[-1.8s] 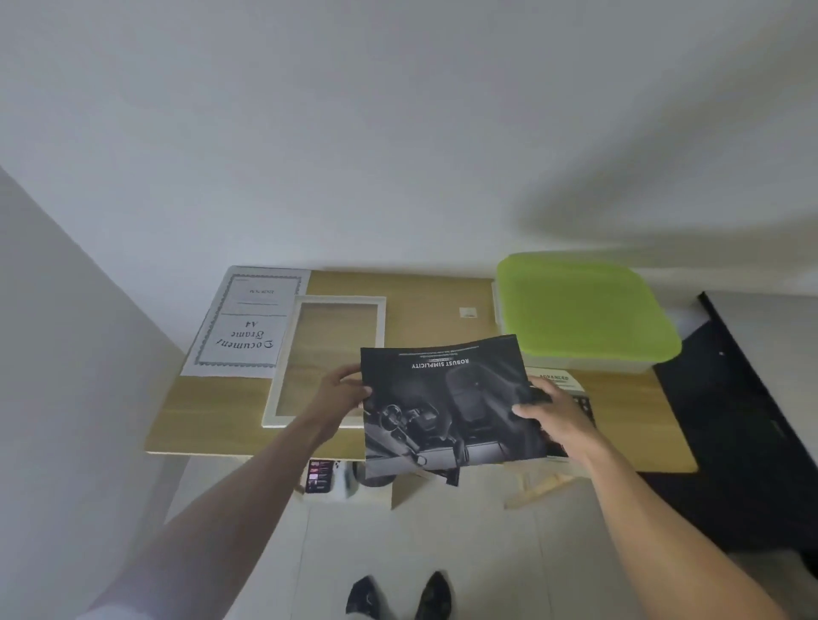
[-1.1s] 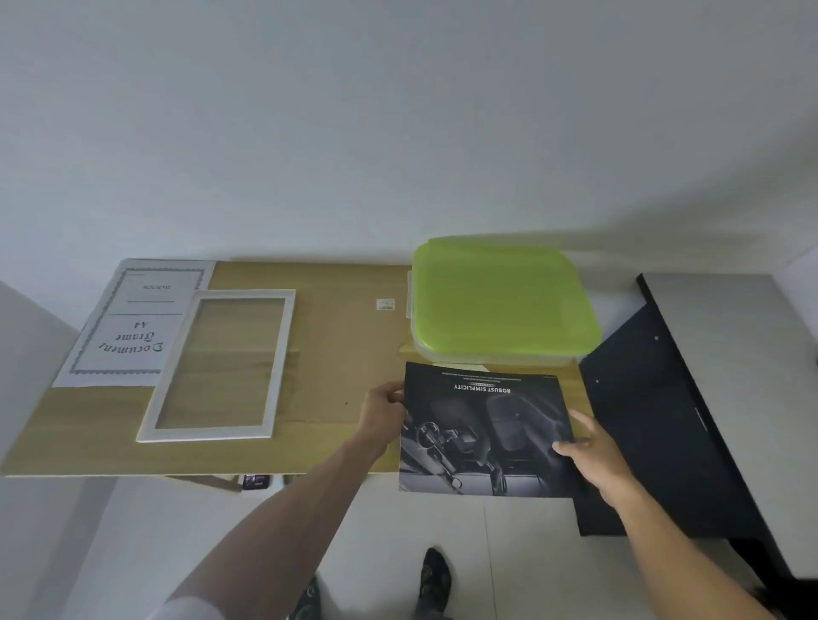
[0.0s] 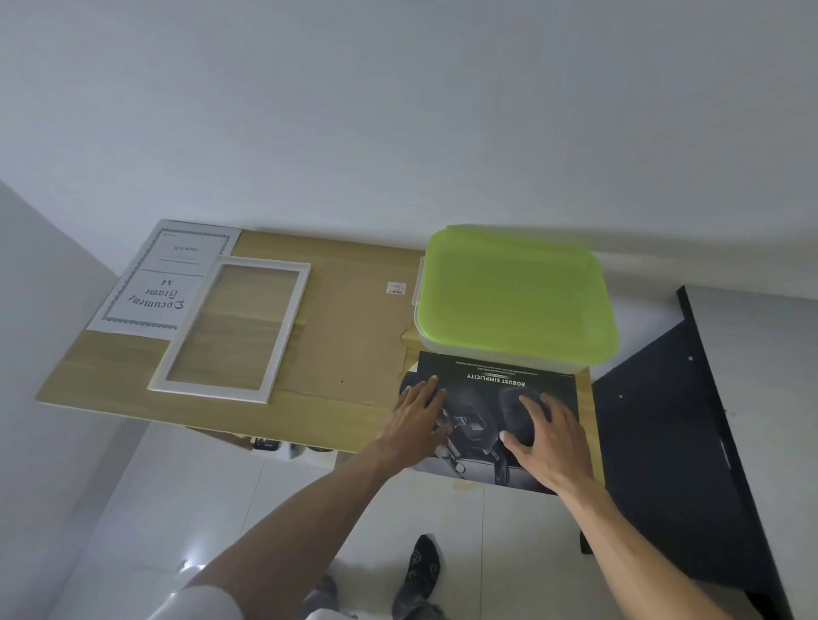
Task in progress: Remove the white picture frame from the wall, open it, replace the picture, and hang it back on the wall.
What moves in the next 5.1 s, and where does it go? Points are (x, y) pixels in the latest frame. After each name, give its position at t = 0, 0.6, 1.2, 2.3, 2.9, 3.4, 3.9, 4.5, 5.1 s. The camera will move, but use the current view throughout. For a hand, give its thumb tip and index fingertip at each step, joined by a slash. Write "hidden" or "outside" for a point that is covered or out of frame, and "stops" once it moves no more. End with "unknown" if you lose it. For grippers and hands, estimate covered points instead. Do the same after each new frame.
"Document Frame A4" sheet: (167, 279) (167, 279) (163, 278) (108, 253) (111, 199) (165, 212) (191, 271) (221, 324) (221, 323)
left hand: (449, 422)/(442, 384) (283, 350)/(277, 327) (148, 331)/(143, 299) (58, 267)/(79, 256) outside (72, 199)/(72, 189) (124, 272)/(137, 234) (189, 318)/(196, 290) (186, 322)/(192, 315)
right hand: (504, 436)/(524, 402) (316, 354)/(336, 329) (138, 333)/(154, 308) (124, 282)/(100, 255) (119, 154)/(143, 168) (198, 181)/(225, 159) (230, 286)/(253, 255) (252, 332)/(283, 313) (257, 332)/(283, 313)

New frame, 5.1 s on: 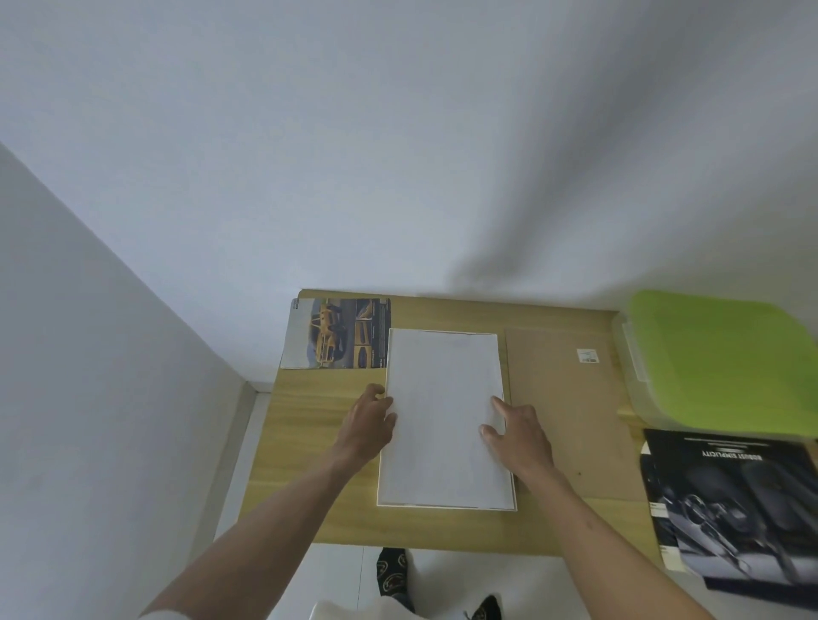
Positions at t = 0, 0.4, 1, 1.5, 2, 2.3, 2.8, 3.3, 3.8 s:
large brown backing board: (571, 409) (571, 409) (571, 409) (571, 409) (567, 410) (572, 412) (526, 390) (447, 402) (447, 411)
left hand: (391, 415)/(387, 404) (392, 411)/(387, 393) (387, 409)/(384, 396) (401, 402)/(395, 383) (560, 444)/(535, 423) (551, 438)/(524, 417) (486, 436)/(476, 390) (389, 459)/(388, 399) (386, 481)/(388, 424)
right hand: (485, 424)/(496, 397) (483, 394)/(499, 361) (476, 393)/(491, 361) (511, 401)/(525, 372) (618, 456)/(631, 429) (624, 453)/(635, 432) (576, 434)/(589, 402) (501, 462)/(511, 425) (501, 475)/(506, 448)

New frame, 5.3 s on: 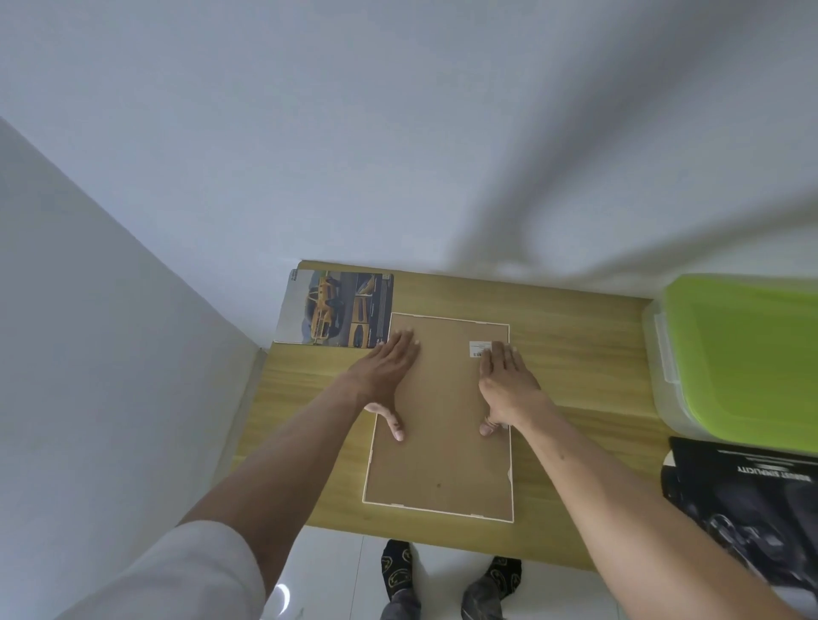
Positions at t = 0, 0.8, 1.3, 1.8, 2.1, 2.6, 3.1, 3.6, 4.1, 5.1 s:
large white picture frame: (444, 414) (440, 416) (462, 402) (627, 332) (718, 389) outside outside outside outside outside
"Document Frame A4" sheet: hidden hidden hidden hidden (797, 445) outside outside outside outside outside
large brown backing board: (444, 414) (439, 419) (462, 409) (666, 366) hidden hidden hidden hidden hidden hidden
left hand: (403, 439)/(414, 334) (410, 413)/(393, 384) (410, 380)/(399, 360) (612, 394)/(625, 399) outside unknown
right hand: (477, 428)/(488, 342) (484, 420)/(497, 428) (525, 426)/(531, 408) (687, 252)/(708, 213) outside unknown

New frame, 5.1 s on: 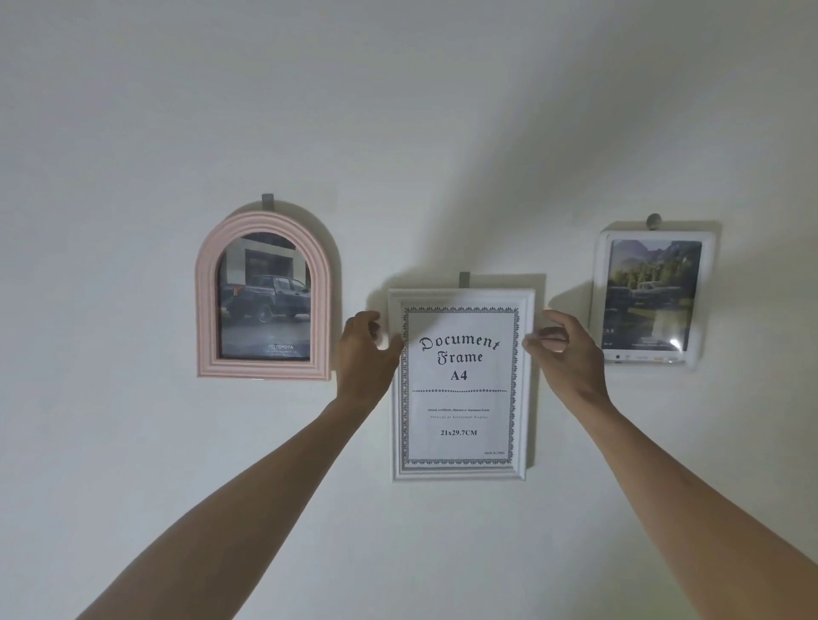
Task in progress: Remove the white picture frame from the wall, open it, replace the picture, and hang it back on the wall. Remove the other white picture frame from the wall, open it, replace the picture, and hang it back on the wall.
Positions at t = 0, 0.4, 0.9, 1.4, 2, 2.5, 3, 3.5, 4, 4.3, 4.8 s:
small white picture frame: (652, 298) (652, 298) (655, 299) (663, 303) (573, 494) outside outside outside outside outside outside
landscape print with specification table on back: (652, 298) (652, 298) (655, 299) (663, 303) (570, 490) outside hidden hidden hidden hidden hidden
left hand: (400, 336)/(380, 317) (507, 325)/(496, 294) (614, 319)/(590, 306) (617, 319)/(611, 311) (526, 516)/(513, 501) outside outside outside outside outside outside
right hand: (527, 340)/(541, 315) (628, 316)/(637, 292) (703, 319)/(717, 298) (712, 324)/(714, 303) (624, 513)/(625, 485) outside outside outside outside outside outside

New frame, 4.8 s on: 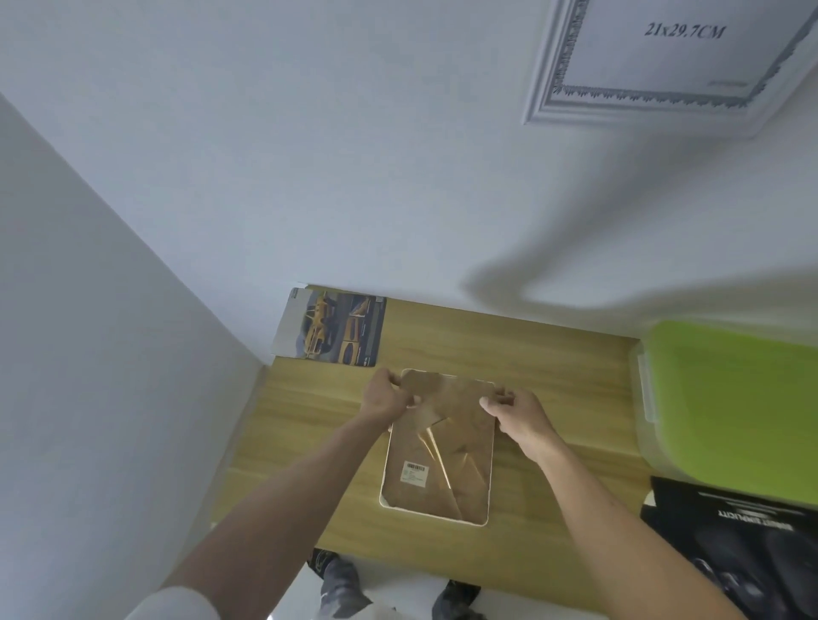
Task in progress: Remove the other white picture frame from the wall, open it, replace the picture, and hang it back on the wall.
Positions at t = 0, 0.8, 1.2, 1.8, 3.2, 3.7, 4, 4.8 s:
landscape print with specification table on back: hidden hidden (428, 449) (428, 449) (443, 440) (449, 438) (452, 426) (563, 498)
small brown backing board: (440, 445) (444, 437) (506, 415) (577, 418) stops
left hand: (417, 396)/(401, 386) (413, 416)/(410, 369) (475, 406)/(465, 352) (554, 444)/(547, 412) (407, 441)/(402, 413) (401, 441)/(413, 414) (402, 435)/(406, 407) (541, 530)/(545, 475)
right hand: (482, 406)/(484, 404) (486, 417)/(494, 410) (537, 428)/(555, 392) (594, 442)/(619, 417) (455, 466)/(482, 436) (455, 466)/(484, 436) (464, 450)/(495, 430) (622, 550)/(634, 491)

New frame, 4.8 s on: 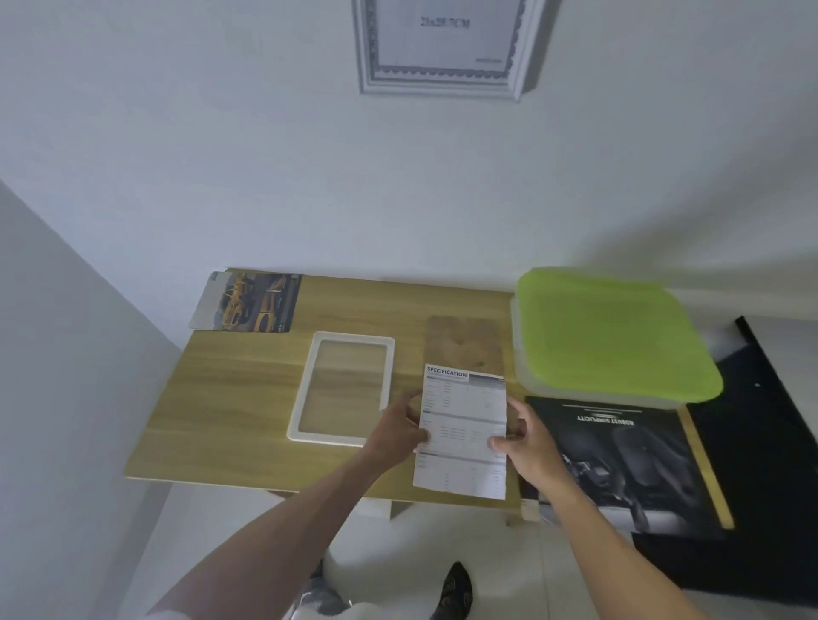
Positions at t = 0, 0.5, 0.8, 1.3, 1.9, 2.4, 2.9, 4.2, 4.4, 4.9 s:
landscape print with specification table on back: (461, 431) (547, 458) (548, 458) (544, 457) (570, 429) stops
yellow car print: (247, 302) (247, 302) (247, 302) (247, 302) (247, 302) (247, 302) (249, 302) (275, 297) (304, 317) (344, 345)
left hand: (424, 439)/(428, 396) (521, 466)/(525, 444) (534, 467)/(527, 443) (531, 462)/(520, 443) (409, 380)/(391, 361) (272, 338)/(262, 325) (247, 325)/(234, 298) (240, 280)/(224, 260) (253, 287)/(239, 275) (299, 351)/(296, 314)
right hand: (490, 447)/(500, 401) (593, 474)/(596, 431) (592, 473)/(595, 442) (578, 481)/(582, 457) (447, 384)/(452, 360) (312, 333)/(318, 308) (256, 324)/(267, 298) (294, 277)/(288, 273) (329, 285)/(320, 273) (377, 333)/(383, 318)

